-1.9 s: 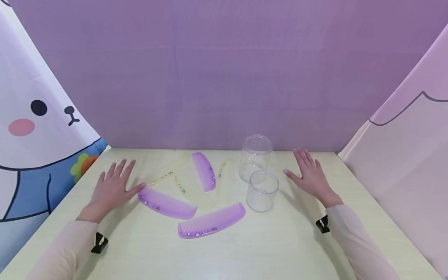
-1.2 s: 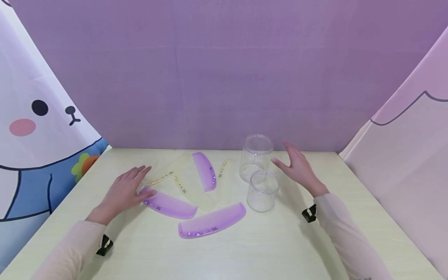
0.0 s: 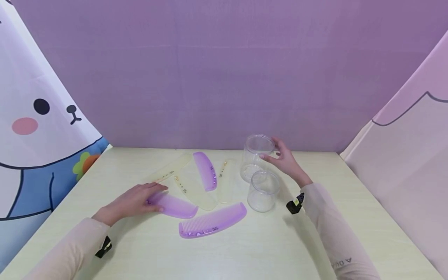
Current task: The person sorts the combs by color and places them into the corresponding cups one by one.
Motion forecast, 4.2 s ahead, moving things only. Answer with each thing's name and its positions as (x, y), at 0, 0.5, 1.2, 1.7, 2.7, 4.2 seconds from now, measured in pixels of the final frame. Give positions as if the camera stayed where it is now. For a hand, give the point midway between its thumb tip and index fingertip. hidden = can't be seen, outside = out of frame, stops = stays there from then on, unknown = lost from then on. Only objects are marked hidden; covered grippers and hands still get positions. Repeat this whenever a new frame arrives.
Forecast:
purple comb: (169, 205) (169, 205) (169, 204) (169, 204) (170, 202) (176, 170)
left hand: (164, 199) (162, 201) (164, 204) (163, 203) (163, 200) (175, 171)

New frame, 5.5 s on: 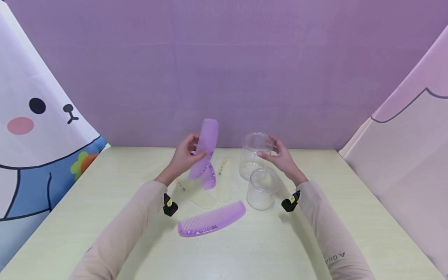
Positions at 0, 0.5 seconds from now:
purple comb: (205, 149) (217, 134)
left hand: (204, 146) (215, 131)

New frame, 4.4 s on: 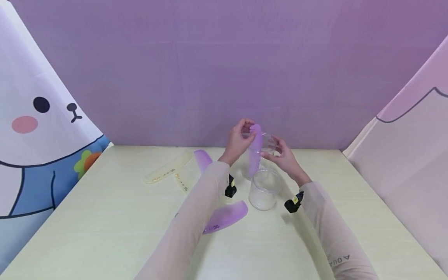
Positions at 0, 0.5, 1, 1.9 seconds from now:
left hand: (254, 129) (249, 129) (247, 129) (230, 131)

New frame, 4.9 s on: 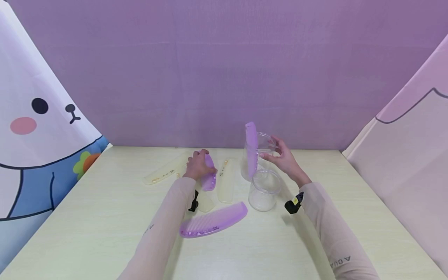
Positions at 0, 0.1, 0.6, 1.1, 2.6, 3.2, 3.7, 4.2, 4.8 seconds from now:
purple comb: (209, 172) (209, 172) (208, 172) (209, 170) (209, 166) (210, 160) (211, 153) (212, 145) (218, 130)
left hand: (211, 162) (211, 162) (211, 162) (206, 157) (200, 149) (201, 144) (201, 137) (202, 130) (210, 118)

